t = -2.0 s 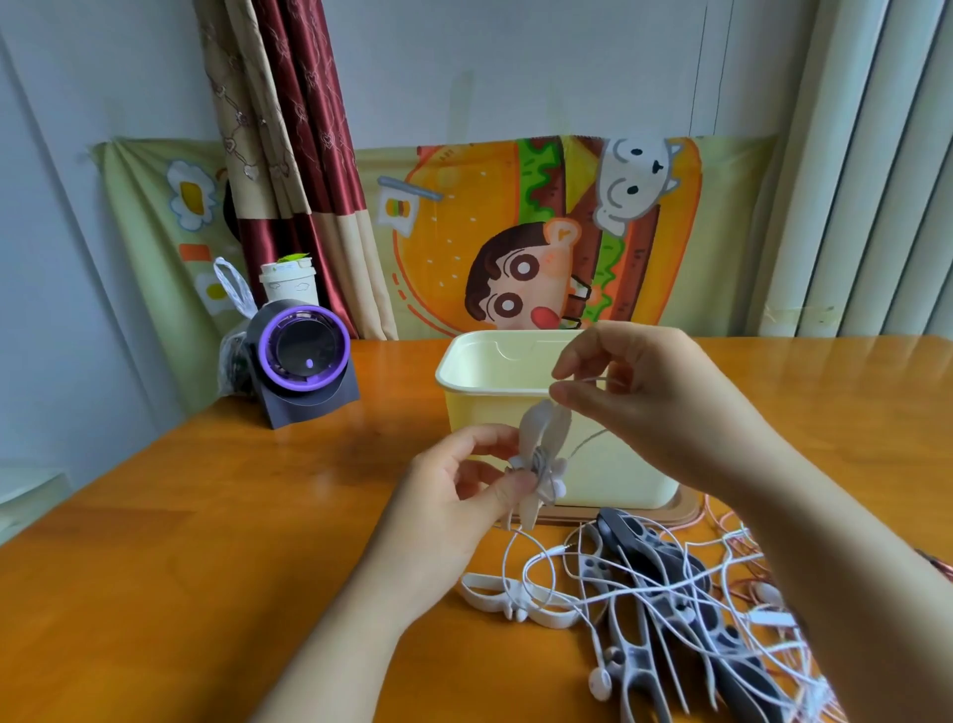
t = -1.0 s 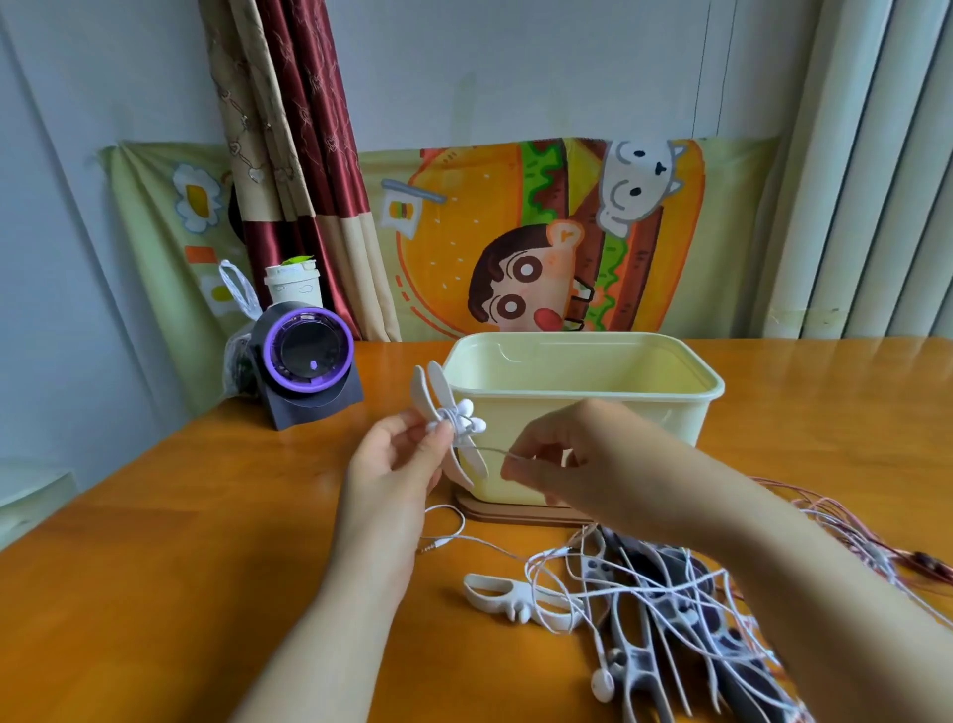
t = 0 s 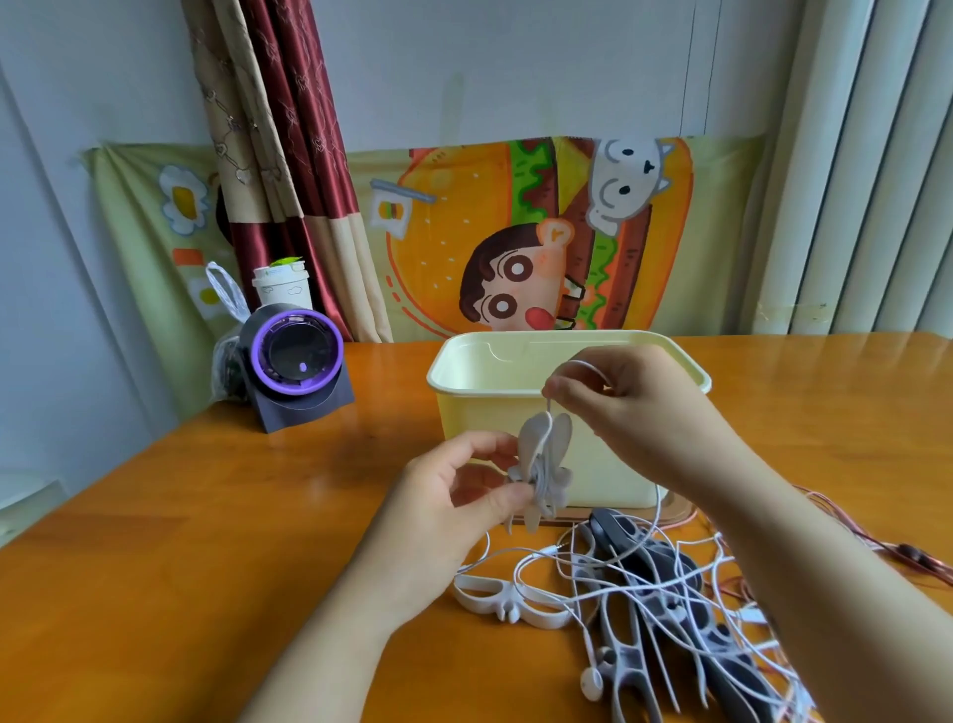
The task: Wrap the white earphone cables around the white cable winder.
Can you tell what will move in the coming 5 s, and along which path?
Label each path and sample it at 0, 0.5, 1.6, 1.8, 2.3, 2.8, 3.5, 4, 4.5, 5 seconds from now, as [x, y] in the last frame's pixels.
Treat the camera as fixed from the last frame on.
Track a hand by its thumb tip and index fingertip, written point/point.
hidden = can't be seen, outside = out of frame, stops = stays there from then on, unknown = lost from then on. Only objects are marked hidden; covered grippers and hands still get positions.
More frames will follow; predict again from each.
white cable winder: [542, 468] [454, 408] [542, 468] [546, 470] [443, 407] [435, 417] [479, 434] [541, 475] [482, 417] [442, 416]
white wired earphones: [549, 479] [460, 401] [551, 479] [557, 477] [449, 401] [440, 411] [489, 435] [547, 486] [490, 414] [448, 410]
left hand: [534, 486]/[534, 443] [440, 411]/[453, 391] [525, 486]/[534, 448] [548, 490]/[546, 439] [432, 417]/[444, 388] [432, 423]/[440, 412] [476, 425]/[474, 409] [522, 479]/[533, 445] [470, 434]/[482, 390] [435, 424]/[450, 402]
right hand: [548, 376]/[547, 399] [490, 453]/[487, 499] [539, 379]/[536, 409] [526, 386]/[529, 428] [486, 455]/[508, 495] [501, 464]/[484, 466] [490, 471]/[481, 479] [531, 401]/[548, 416] [514, 424]/[533, 467] [488, 456]/[485, 468]

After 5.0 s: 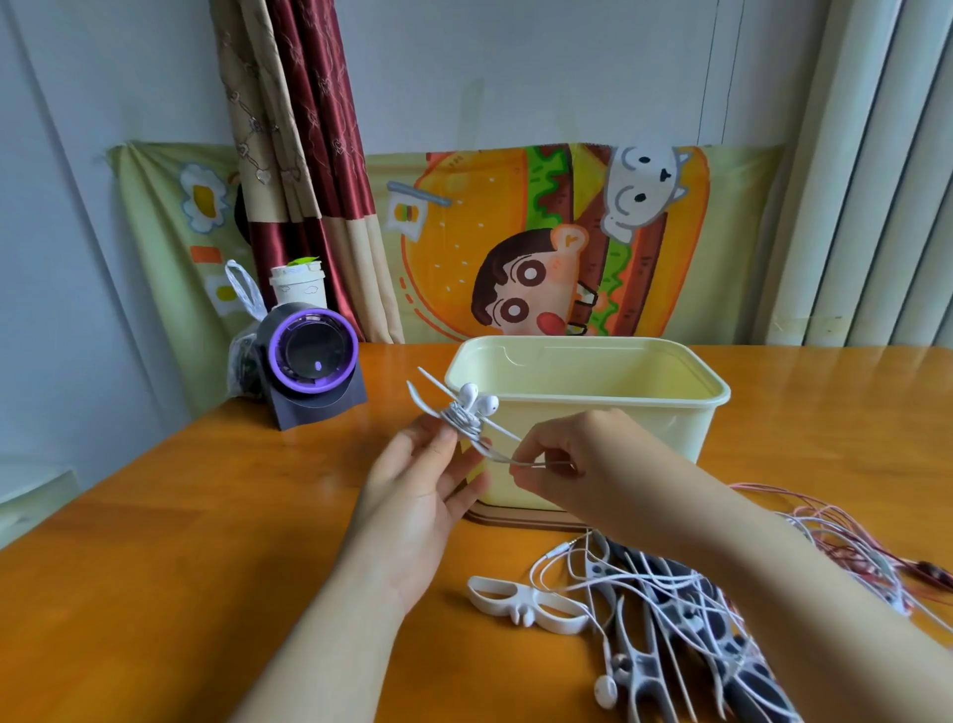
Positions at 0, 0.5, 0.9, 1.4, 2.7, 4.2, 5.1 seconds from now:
white cable winder: [462, 419] [544, 476] [540, 458] [468, 426] [512, 442] [551, 490] [513, 484]
white wired earphones: [468, 413] [554, 483] [548, 458] [474, 421] [520, 437] [554, 504] [519, 468]
left hand: [455, 427]/[469, 405] [544, 463]/[541, 444] [535, 470]/[544, 428] [463, 433]/[478, 406] [523, 453]/[534, 415] [539, 487]/[557, 464] [509, 456]/[516, 412]
right hand: [507, 460]/[504, 471] [557, 388]/[557, 401] [540, 431]/[545, 460] [517, 478]/[533, 497] [522, 434]/[535, 475] [567, 434]/[557, 453] [497, 442]/[520, 458]

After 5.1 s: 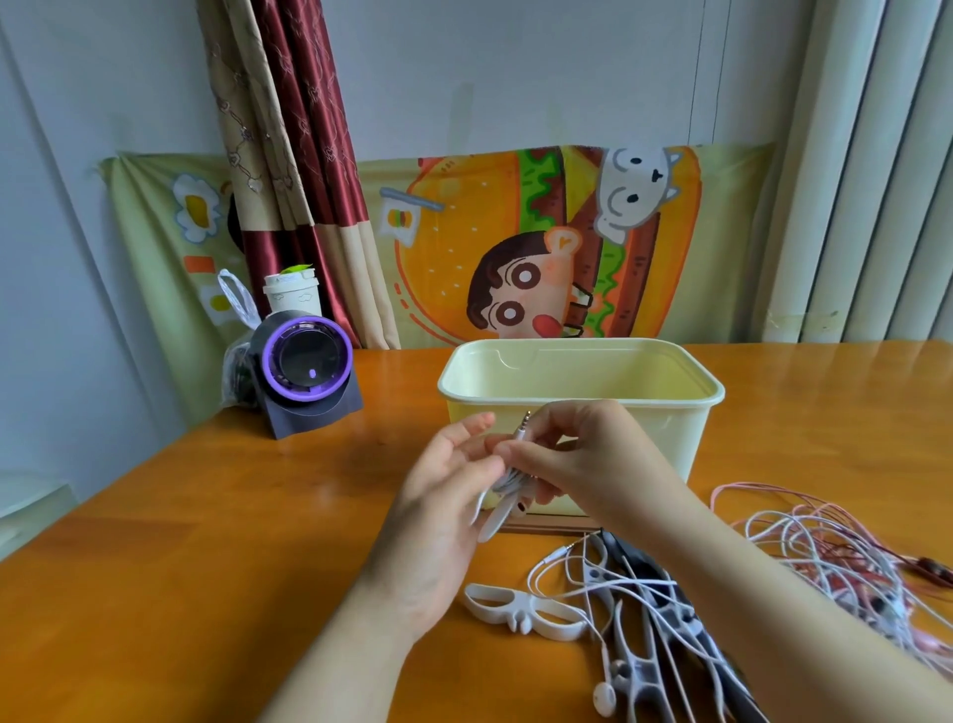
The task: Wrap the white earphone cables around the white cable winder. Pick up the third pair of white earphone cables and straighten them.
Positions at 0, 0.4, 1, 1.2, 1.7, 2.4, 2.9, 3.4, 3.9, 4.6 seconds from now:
white cable winder: [506, 489] [494, 485] [513, 500] [526, 508] [521, 492] [494, 453] [493, 448] [460, 426] [516, 328] hidden
white wired earphones: [512, 473] [516, 482] [527, 504] [542, 512] [537, 499] [497, 444] [499, 440] [470, 419] [524, 324] hidden
left hand: [502, 461]/[508, 416] [522, 486]/[507, 415] [522, 519]/[519, 394] [536, 529]/[531, 394] [544, 512]/[508, 381] [478, 443]/[496, 404] [512, 438]/[499, 392] [456, 427]/[464, 382] [498, 445]/[505, 416] [619, 572]/[620, 561]
right hand: [489, 446]/[513, 462] [499, 440]/[513, 462] [508, 469]/[513, 477] [507, 485]/[516, 483] [517, 460]/[527, 462] [506, 426]/[507, 440] [502, 435]/[513, 446] [484, 455]/[502, 441] [541, 356]/[556, 361] [759, 600]/[723, 589]

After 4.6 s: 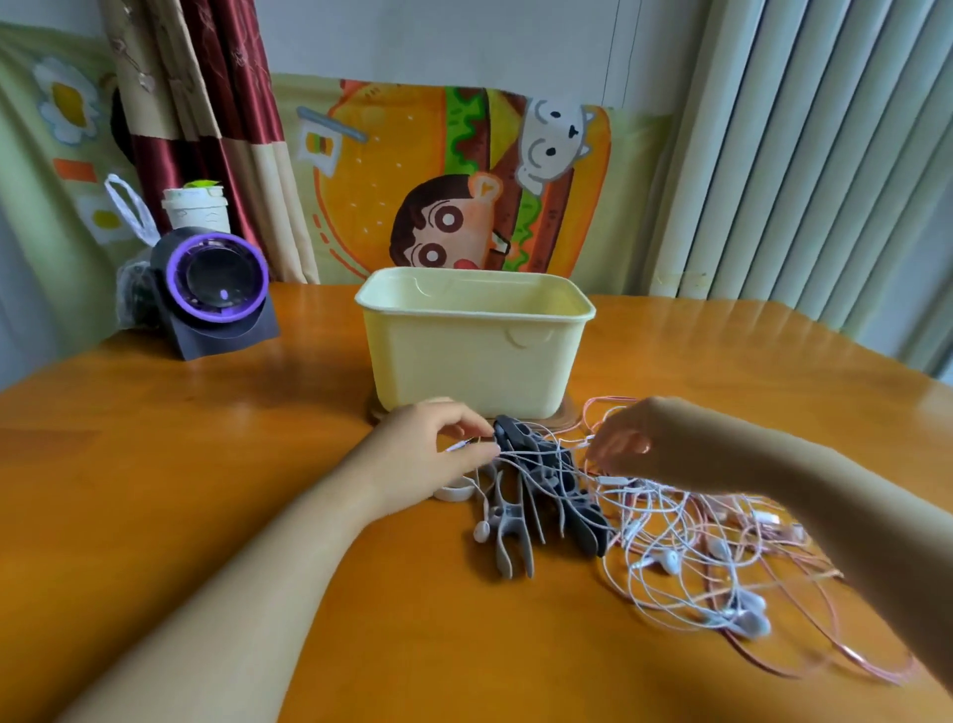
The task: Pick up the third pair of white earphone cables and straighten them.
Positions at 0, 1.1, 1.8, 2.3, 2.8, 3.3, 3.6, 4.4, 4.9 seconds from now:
white wired earphones: [551, 465] [585, 178] [488, 228] [449, 316] [532, 240] [578, 217] [530, 205] [268, 377] [265, 430]
left hand: [498, 443]/[500, 437] [486, 169]/[518, 168] [448, 151]/[415, 218] [425, 281]/[396, 312] [505, 200]/[526, 211] [545, 173]/[560, 215] [479, 168]/[505, 157] [174, 312]/[193, 335] [253, 270]/[285, 290]
right hand: [596, 457]/[574, 454] [779, 211]/[758, 220] [851, 257]/[781, 276] [679, 353]/[741, 368] [688, 416]/[747, 465] [869, 51]/[848, 111] [852, 33]/[830, 97] [319, 274]/[313, 318] [367, 428]/[370, 425]

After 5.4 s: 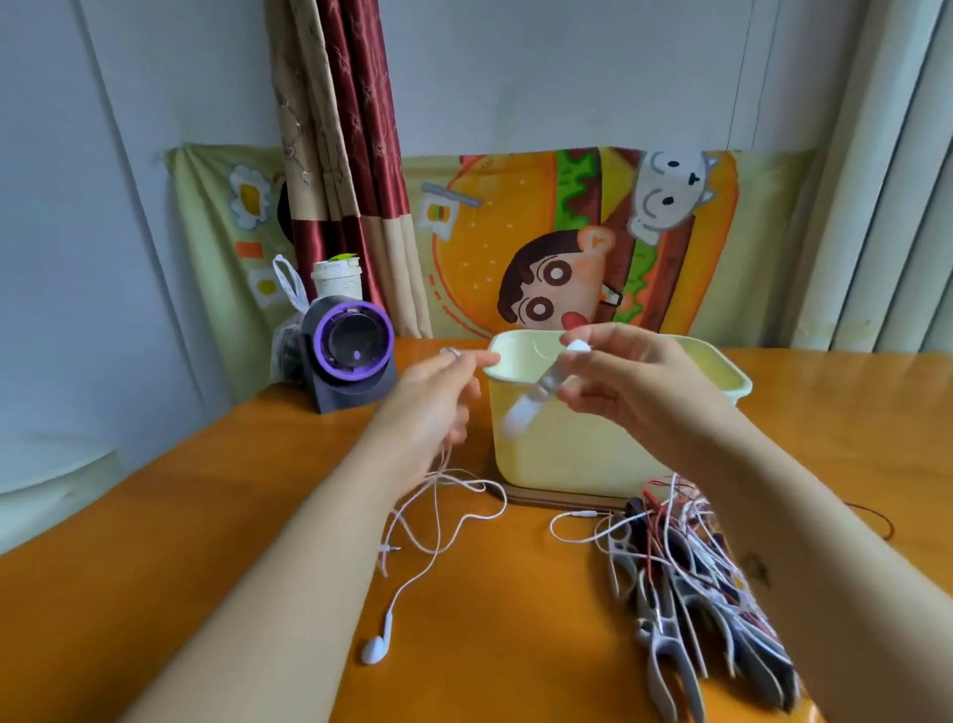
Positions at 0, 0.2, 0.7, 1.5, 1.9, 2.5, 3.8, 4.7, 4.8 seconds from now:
white cable winder: [545, 388] [513, 434] [470, 454] [466, 428] [515, 430] [554, 462] [530, 455] [605, 506] [605, 505]
white wired earphones: [435, 514] [459, 534] [442, 554] [521, 509] [513, 506] [544, 505] [540, 515] [602, 506] [601, 506]
left hand: [468, 348]/[502, 360] [493, 357]/[567, 417] [520, 443]/[543, 475] [488, 429]/[493, 407] [525, 424]/[528, 415] [572, 462]/[591, 446] [573, 462]/[582, 438] [620, 510]/[636, 495] [617, 507]/[635, 493]
right hand: [555, 358]/[552, 348] [525, 404]/[532, 403] [520, 370]/[481, 454] [534, 393]/[554, 416] [526, 409]/[549, 436] [544, 367]/[558, 401] [524, 434]/[554, 440] [546, 342]/[584, 364] [553, 331]/[590, 360]

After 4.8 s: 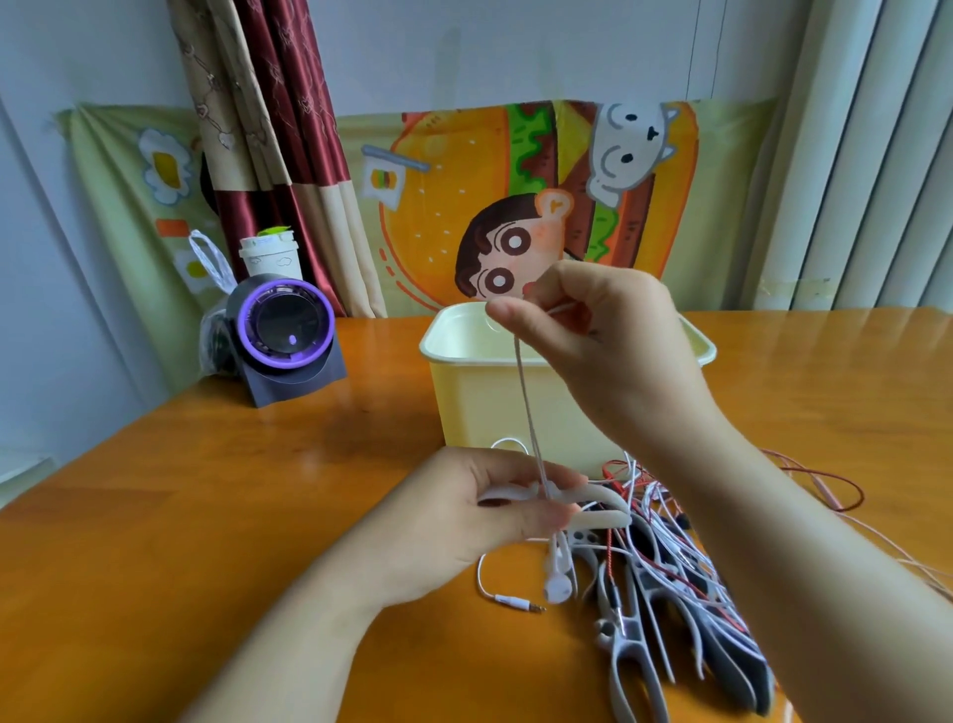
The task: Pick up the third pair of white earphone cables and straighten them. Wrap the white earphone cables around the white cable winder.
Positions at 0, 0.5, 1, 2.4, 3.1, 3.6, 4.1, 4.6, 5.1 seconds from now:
white cable winder: [555, 502] [418, 401] [419, 386] [435, 385] [450, 389] [450, 393] [500, 481] [495, 478] [480, 439]
white wired earphones: [548, 507] [434, 431] [434, 408] [441, 404] [447, 416] [447, 420] [494, 506] [485, 504] [479, 471]
left hand: [567, 505]/[590, 485] [412, 380]/[442, 387] [412, 363]/[440, 365] [424, 379]/[449, 388] [437, 390]/[461, 396] [441, 390]/[464, 407] [512, 478]/[525, 476] [509, 487]/[501, 454] [488, 449]/[501, 414]
right hand: [484, 299]/[529, 332] [487, 336]/[499, 337] [423, 418]/[429, 418] [464, 392]/[462, 388] [460, 404]/[439, 401] [462, 418]/[459, 401] [457, 377]/[450, 403] [455, 381]/[531, 427] [461, 441]/[470, 459]

